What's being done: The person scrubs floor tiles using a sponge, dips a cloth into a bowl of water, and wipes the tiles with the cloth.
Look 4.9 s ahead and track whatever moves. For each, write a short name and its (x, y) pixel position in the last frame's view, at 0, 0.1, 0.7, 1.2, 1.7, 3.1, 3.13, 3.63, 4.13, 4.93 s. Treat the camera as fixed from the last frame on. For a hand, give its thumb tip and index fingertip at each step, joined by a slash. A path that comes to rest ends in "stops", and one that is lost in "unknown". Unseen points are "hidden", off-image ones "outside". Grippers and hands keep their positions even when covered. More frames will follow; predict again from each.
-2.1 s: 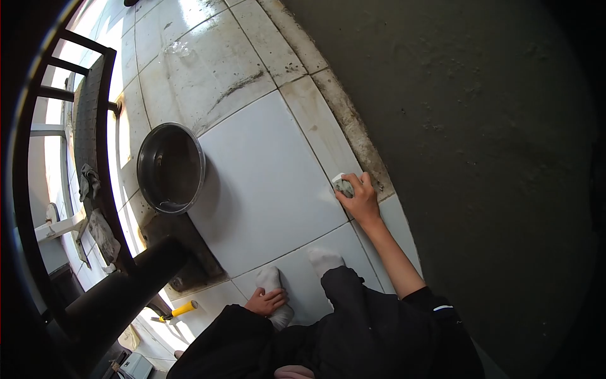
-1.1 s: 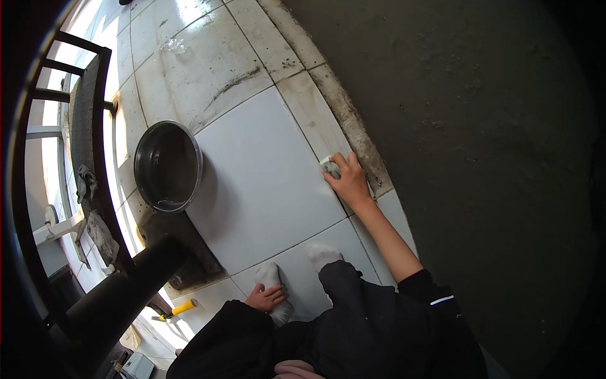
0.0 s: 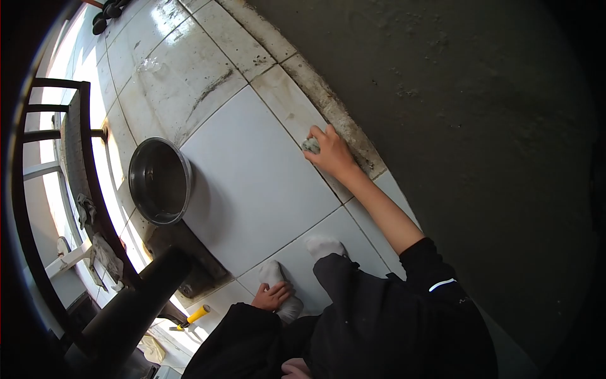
white sponge with gray-green cloth: (311, 146) (334, 172) (324, 149) (300, 113) (334, 133) (296, 116) (292, 113) (286, 111) (264, 82) (286, 114)
right hand: (306, 151)/(311, 136) (331, 179)/(337, 163) (318, 156)/(327, 140) (294, 120)/(305, 106) (345, 122)/(335, 136) (288, 122)/(298, 108) (284, 117)/(293, 103) (280, 117)/(288, 102) (259, 89)/(269, 74) (281, 120)/(290, 105)

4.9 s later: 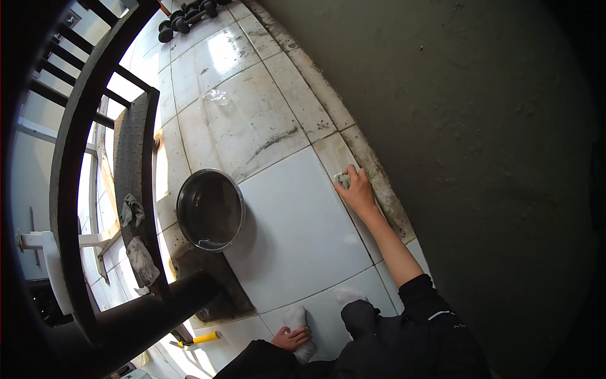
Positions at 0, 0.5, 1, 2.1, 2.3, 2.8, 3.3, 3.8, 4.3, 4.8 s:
white sponge with gray-green cloth: (342, 180) (342, 180) (344, 185) (342, 143) (357, 174) (347, 141) (366, 187) (348, 160) (346, 147) (372, 215)
right hand: (337, 185)/(346, 172) (336, 184)/(346, 172) (338, 188)/(349, 177) (338, 149)/(348, 139) (351, 176)/(362, 165) (342, 146)/(354, 138) (357, 187)/(369, 178) (343, 165)/(354, 154) (340, 151)/(353, 141) (363, 213)/(374, 204)

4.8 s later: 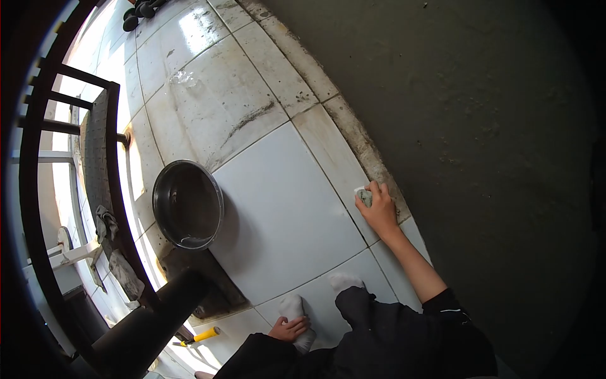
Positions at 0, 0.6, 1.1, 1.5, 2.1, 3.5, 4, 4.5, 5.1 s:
white sponge with gray-green cloth: (364, 195) (344, 165) (319, 126) (367, 214) (307, 118) (345, 188) (353, 207) (309, 144) (342, 163)
right hand: (354, 194)/(365, 183) (338, 170)/(349, 155) (313, 135)/(326, 120) (357, 214)/(368, 202) (305, 126)/(317, 111) (337, 193)/(348, 179) (344, 209)/(355, 195) (310, 155)/(322, 138) (338, 169)/(349, 157)

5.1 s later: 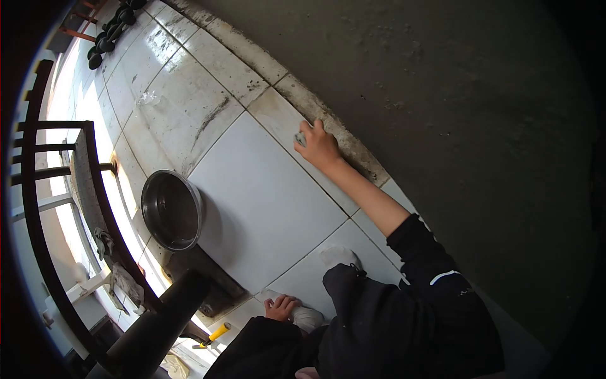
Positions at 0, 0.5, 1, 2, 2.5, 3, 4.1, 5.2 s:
white sponge with gray-green cloth: (300, 138) (359, 193) (286, 109) (351, 188) (361, 202) (368, 196) (376, 198) (370, 200)
right hand: (297, 145)/(306, 130) (349, 192)/(359, 181) (284, 118)/(294, 101) (345, 190)/(354, 179) (357, 208)/(365, 196) (361, 207)/(370, 194) (368, 210)/(375, 195) (362, 200)/(373, 191)

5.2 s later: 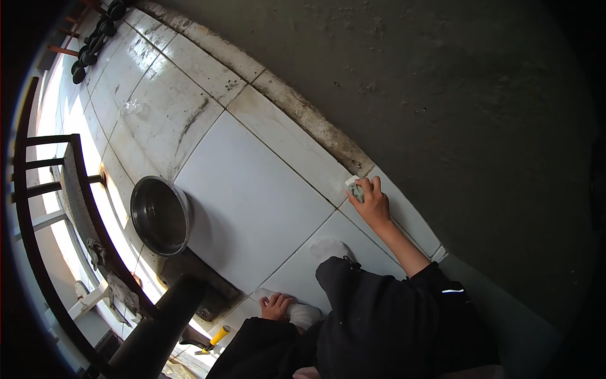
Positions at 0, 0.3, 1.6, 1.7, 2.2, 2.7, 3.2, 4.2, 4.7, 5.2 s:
white sponge with gray-green cloth: (355, 189) (347, 187) (332, 197) (312, 178) (324, 185) (250, 119) (328, 189) (305, 168) (277, 120) (294, 139)
right hand: (348, 190)/(357, 179) (341, 193)/(349, 180) (327, 203)/(330, 188) (308, 187)/(313, 171) (318, 191)/(325, 176) (250, 129)/(257, 113) (325, 197)/(329, 183) (299, 173)/(306, 158) (272, 128)/(279, 110) (289, 143)/(297, 128)

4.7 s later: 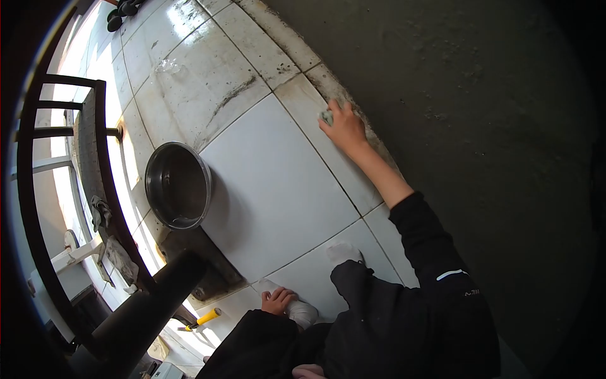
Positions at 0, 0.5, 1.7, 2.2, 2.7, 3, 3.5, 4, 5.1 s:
white sponge with gray-green cloth: (327, 117) (339, 140) (376, 189) (376, 209) (379, 207) (383, 206) (393, 198) (376, 203) (357, 202)
right hand: (320, 124)/(331, 108) (333, 143)/(345, 131) (371, 191)/(381, 179) (369, 217)/(379, 205) (370, 216)/(380, 203) (373, 215)/(381, 203) (382, 206)/(390, 196) (368, 214)/(375, 202) (353, 211)/(359, 198)

